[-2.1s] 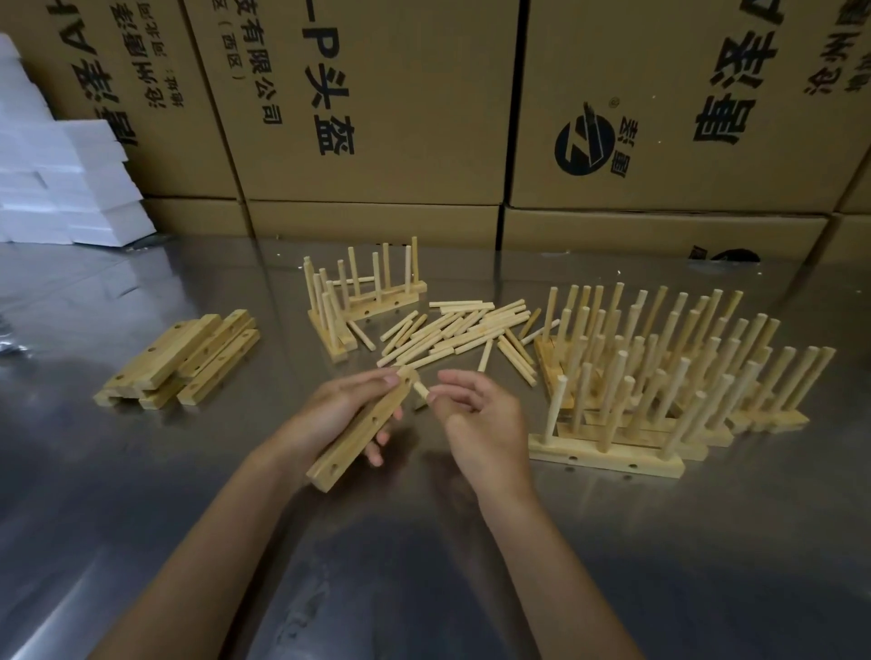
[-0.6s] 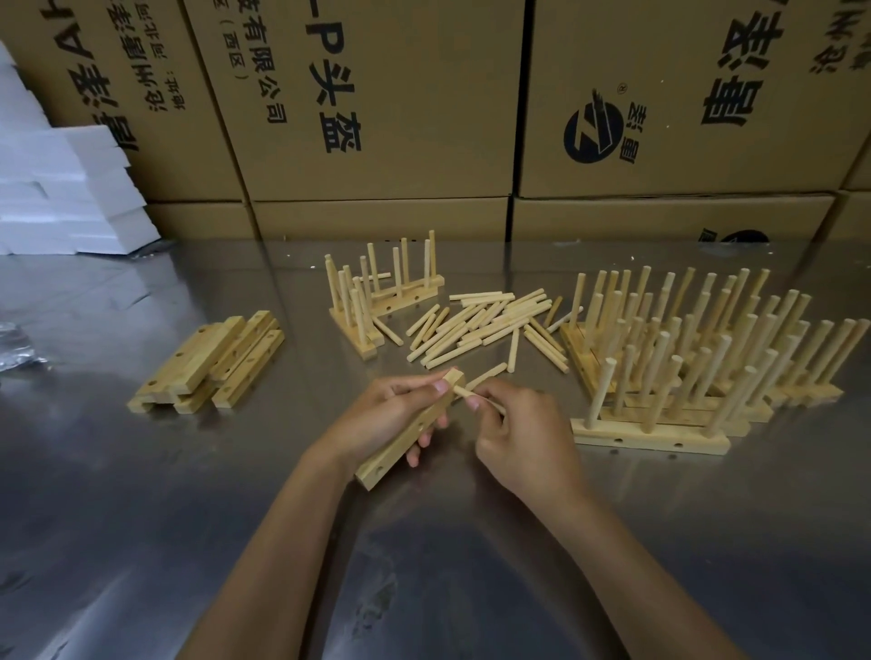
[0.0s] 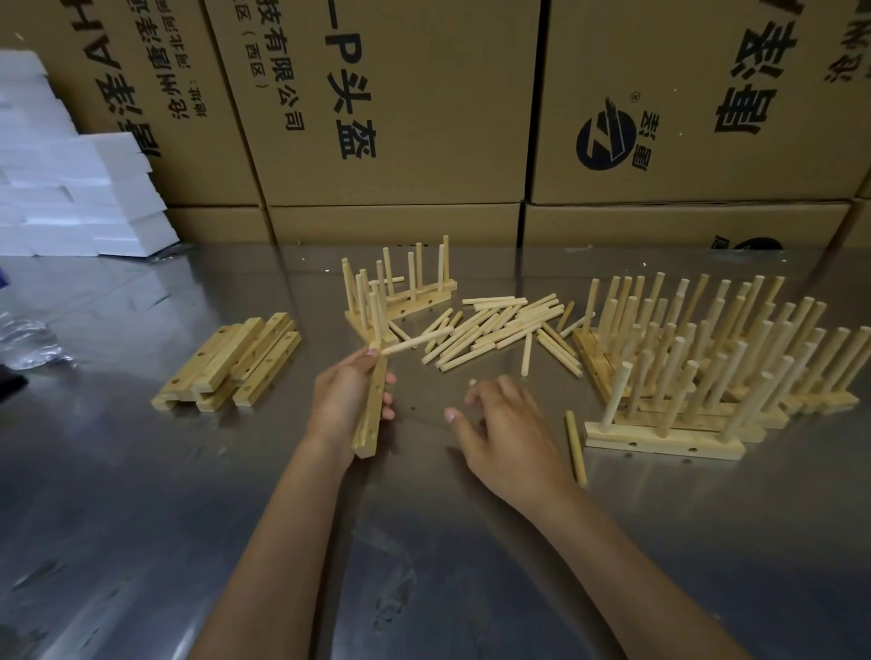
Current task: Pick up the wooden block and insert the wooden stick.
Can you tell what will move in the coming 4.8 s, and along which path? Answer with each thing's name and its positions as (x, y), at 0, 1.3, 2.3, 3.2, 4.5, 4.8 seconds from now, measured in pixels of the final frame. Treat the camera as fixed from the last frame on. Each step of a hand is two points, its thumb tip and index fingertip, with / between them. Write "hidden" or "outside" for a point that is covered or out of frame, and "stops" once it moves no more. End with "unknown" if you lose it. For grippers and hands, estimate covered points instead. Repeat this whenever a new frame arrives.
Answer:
wooden block with holes: (372, 403) (419, 416) (380, 393) (386, 394) (403, 399) (404, 398)
wooden stick: (415, 342) (480, 353) (412, 317) (428, 324) (453, 341) (449, 338)
wooden stick: (472, 384) (458, 403) (410, 353) (417, 362) (448, 386) (447, 382)
wooden stick: (468, 357) (468, 357) (468, 357) (466, 373) (421, 439) (426, 439)
left hand: (374, 354)/(382, 348) (432, 354)/(441, 354) (380, 345)/(392, 339) (390, 344)/(399, 338) (403, 347)/(405, 337) (403, 349)/(405, 336)
right hand: (449, 411)/(464, 401) (483, 416)/(450, 399) (477, 410)/(477, 362) (466, 394)/(475, 362) (432, 439)/(415, 436) (431, 439)/(416, 440)

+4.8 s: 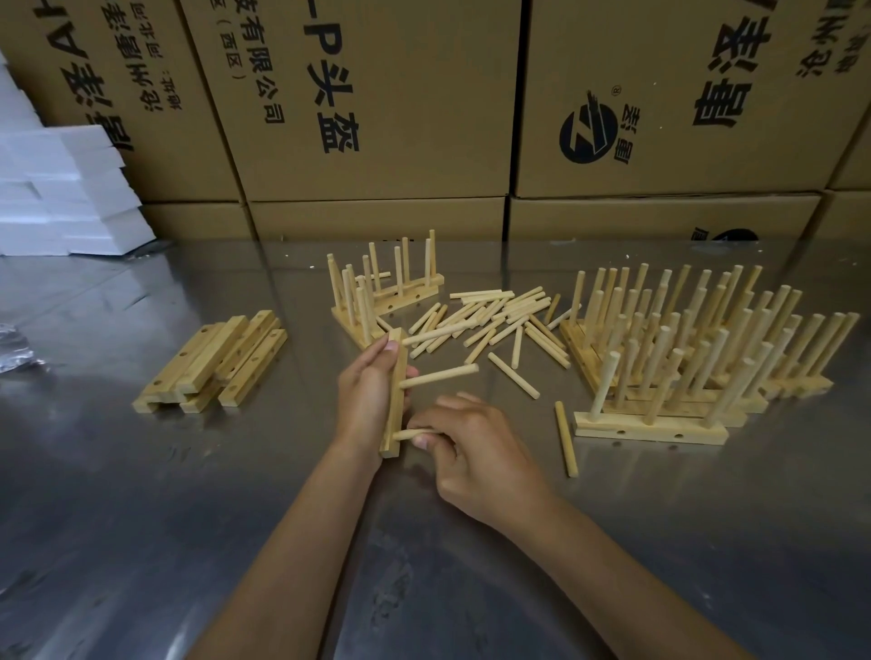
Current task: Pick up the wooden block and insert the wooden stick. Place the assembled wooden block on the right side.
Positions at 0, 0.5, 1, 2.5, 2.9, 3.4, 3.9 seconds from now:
wooden block with holes: (395, 393) (391, 386) (380, 383) (356, 331) stops
wooden block with holes: (256, 367) (256, 367) (256, 367) (317, 388) (387, 396) (408, 430) (418, 433)
wooden stick: (438, 332) (435, 323) (374, 308) hidden hidden hidden hidden
wooden stick: (438, 376) (436, 369) (397, 336) hidden hidden hidden hidden
wooden stick: (418, 434) (422, 424) (426, 375) hidden hidden hidden hidden
darker wooden stick: (565, 438) (565, 438) (565, 438) (565, 438) (528, 414) (478, 380) (474, 393)
left hand: (392, 344)/(394, 331) (385, 337)/(387, 325) (350, 355)/(360, 342) (324, 374)/(306, 374) (407, 365)/(389, 338) (440, 345)/(456, 350) (455, 360)/(479, 355)
right hand: (423, 433)/(408, 435) (419, 427)/(408, 414) (388, 433)/(414, 447) (414, 417)/(414, 423) (527, 423)/(520, 392) (474, 380)/(478, 383) (474, 393)/(466, 398)

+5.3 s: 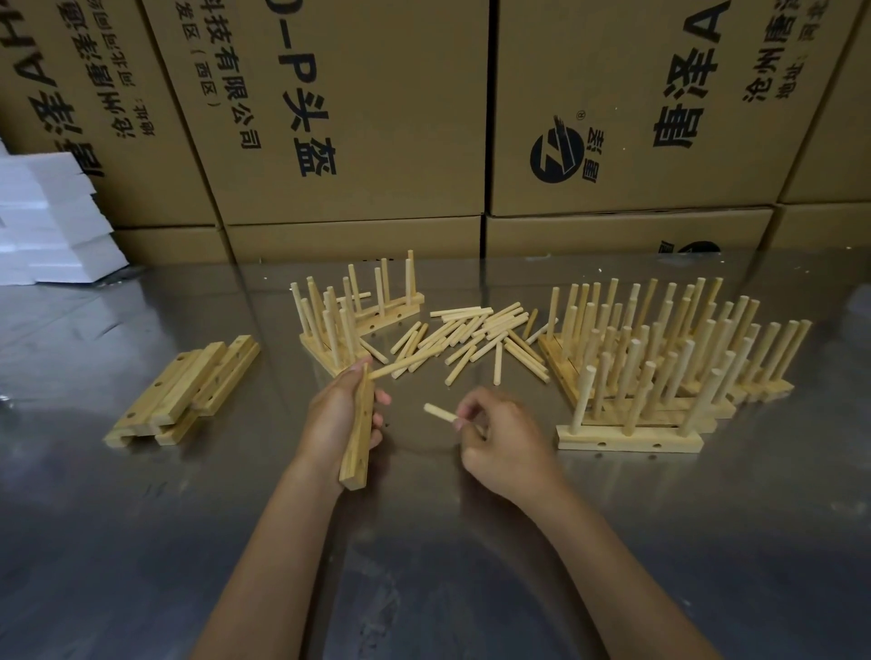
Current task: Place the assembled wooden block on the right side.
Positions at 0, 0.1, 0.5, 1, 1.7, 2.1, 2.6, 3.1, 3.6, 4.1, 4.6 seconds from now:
wooden block with holes: (359, 429) (363, 429) (387, 437) (390, 433) (364, 428) (365, 427) (359, 427) (362, 433) (364, 431) (349, 422) (343, 413)
darker wooden stick: (404, 362) (408, 360) (445, 373) (446, 371) (387, 359) (391, 358) (386, 356) (395, 362) (405, 370) (363, 349) (324, 346)
wooden stick: (444, 415) (426, 420) (424, 423) (424, 419) (397, 389) (401, 390) (394, 389) (402, 402) (413, 409) (375, 379) (351, 372)
wooden stick: (498, 363) (498, 363) (498, 363) (498, 363) (507, 363) (459, 425) (406, 450) (391, 464) (410, 460) (398, 415) (396, 404)
left hand: (361, 366)/(380, 356) (366, 364)/(386, 355) (393, 362)/(408, 350) (393, 356)/(409, 345) (345, 365)/(368, 377) (348, 365)/(367, 367) (344, 363)/(368, 377) (346, 365)/(372, 359) (350, 363)/(373, 356) (324, 375)/(346, 369) (297, 383)/(308, 371)
right hand: (460, 423)/(453, 423) (434, 429)/(420, 422) (418, 425)/(409, 424) (414, 416)/(405, 403) (482, 395)/(501, 379) (473, 439)/(462, 415) (408, 451)/(396, 452) (399, 454)/(392, 469) (402, 453)/(398, 466) (445, 415)/(439, 396) (366, 451)/(387, 457)

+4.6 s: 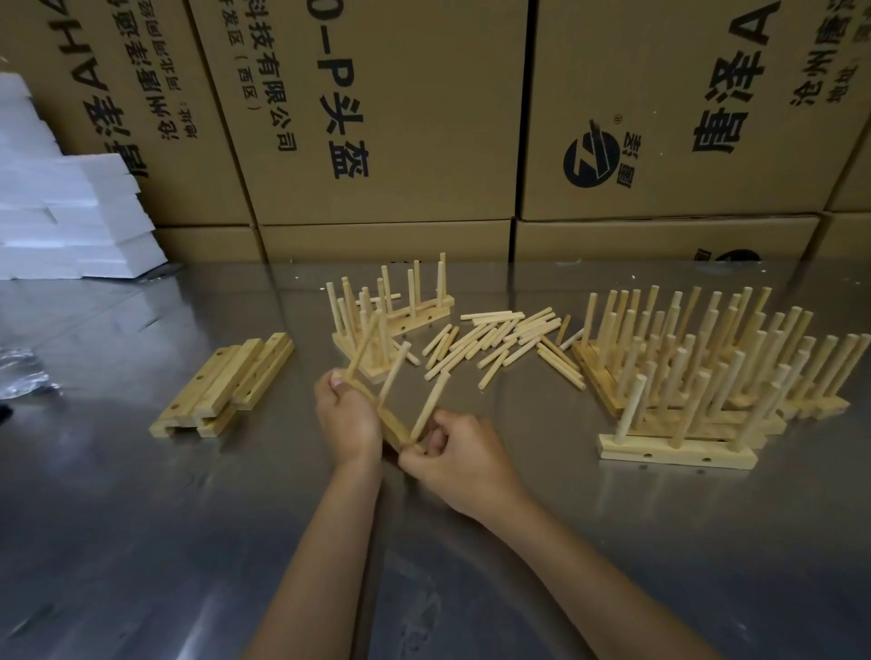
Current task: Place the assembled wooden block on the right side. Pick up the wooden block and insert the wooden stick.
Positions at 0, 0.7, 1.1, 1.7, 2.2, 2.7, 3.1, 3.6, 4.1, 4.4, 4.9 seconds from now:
wooden block with holes: (381, 412) (388, 343) (395, 342) stops
wooden block with holes: (229, 377) (229, 377) (217, 400) (404, 361) (441, 424) (451, 432) (432, 413) (406, 402) (416, 408) (431, 413) (447, 415)
wooden stick: (493, 369) (493, 369) (493, 369) (474, 354) (487, 391) (498, 403) (498, 377) (460, 349) (470, 354) (488, 361) (507, 370)
darker wooden stick: hidden hidden hidden hidden hidden (484, 417) (484, 417) (458, 412) (455, 401) (462, 407) (469, 410)
left hand: (333, 381)/(343, 369) (334, 381)/(309, 350) (276, 378)/(244, 357) (390, 365)/(392, 349) (465, 392)/(475, 376) (482, 407)/(490, 382) (454, 379)/(462, 355) (419, 362)/(420, 346) (429, 365)/(434, 352) (445, 369)/(452, 355) (460, 369)/(462, 351)
right hand: (402, 452)/(422, 458) (370, 357)/(394, 366) (391, 358)/(401, 373) (454, 394)/(455, 381) (497, 398)/(486, 386) (504, 405)/(500, 411) (537, 359)/(513, 392) (476, 421)/(472, 419) (484, 415)/(452, 391) (478, 410)/(463, 404) (482, 403)/(469, 411)

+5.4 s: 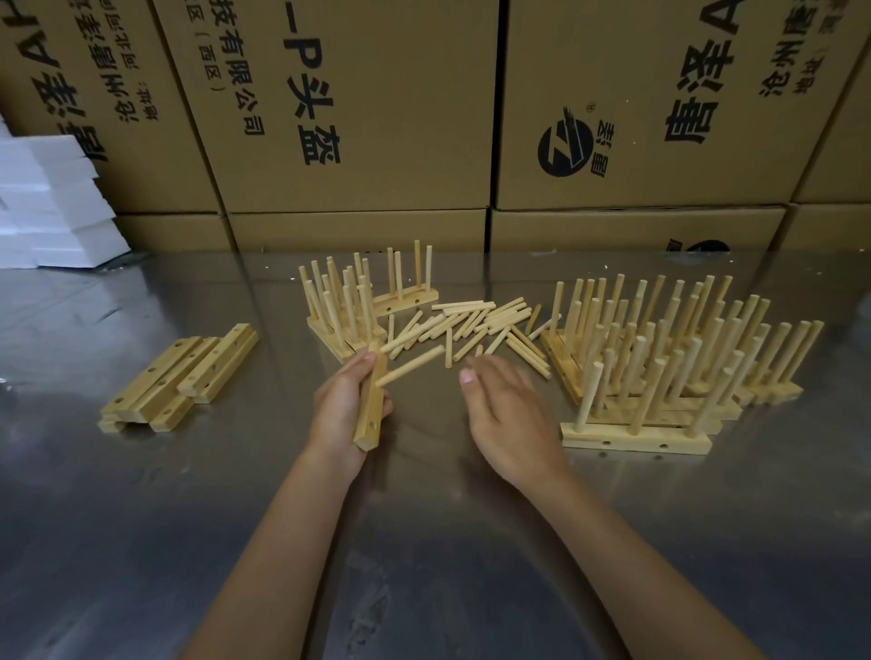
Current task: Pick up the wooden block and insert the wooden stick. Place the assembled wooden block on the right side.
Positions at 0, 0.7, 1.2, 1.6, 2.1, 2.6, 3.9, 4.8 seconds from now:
wooden block with holes: (372, 396) (369, 394) (372, 396) (379, 397) (375, 395) (375, 393) (348, 390) (332, 343)
wooden block with holes: (216, 361) (216, 361) (216, 361) (216, 361) (216, 361) (216, 361) (216, 361) (237, 343)
wooden stick: (412, 333) (411, 333) (419, 336) (428, 341) (425, 335) (425, 338) (327, 325) hidden
darker wooden stick: (411, 366) (407, 366) (414, 370) (426, 379) (420, 373) (421, 376) (353, 349) hidden
wooden stick: (478, 352) (496, 430) (393, 429) (398, 434) (398, 425) (402, 428) (384, 372) hidden
left hand: (379, 358)/(382, 348) (375, 356)/(381, 346) (380, 356)/(384, 344) (387, 356)/(390, 342) (384, 355)/(390, 341) (383, 355)/(388, 340) (321, 361)/(305, 354) (274, 375)/(240, 353)
right hand: (465, 373)/(460, 372) (473, 432)/(504, 421) (400, 432)/(390, 425) (410, 434)/(395, 431) (406, 432)/(395, 414) (411, 425)/(398, 419) (385, 452)/(372, 406) (357, 383)/(358, 349)

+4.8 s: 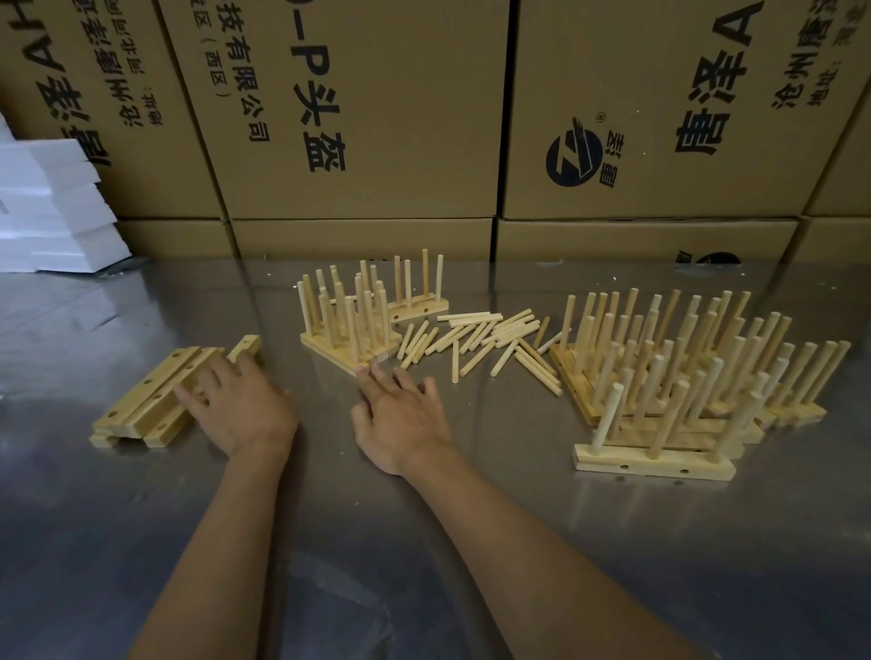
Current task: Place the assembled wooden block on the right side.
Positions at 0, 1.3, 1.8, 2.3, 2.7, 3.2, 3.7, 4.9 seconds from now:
wooden block with holes: (237, 357) (396, 441) (448, 428) (450, 407) (450, 425) (433, 438) (361, 405) (429, 421)
wooden stick: (476, 359) (479, 409) (498, 393) (488, 397) (498, 399) (486, 403) (397, 329) (495, 370)
wooden stick: hidden (485, 365) (485, 365) (485, 365) (485, 365) (485, 365) (485, 365) (451, 411)
left hand: (274, 388)/(240, 365) (426, 411)/(433, 405) (468, 400)/(451, 352) (457, 404)/(455, 353) (460, 414)/(465, 362) (460, 413)/(465, 373) (370, 374)/(387, 370) (428, 375)/(448, 348)
right hand: (360, 398)/(362, 362) (493, 417)/(484, 416) (494, 396)/(485, 380) (489, 404)/(477, 392) (495, 399)/(484, 390) (488, 383)/(478, 390) (438, 399)/(456, 383) (473, 410)/(457, 415)

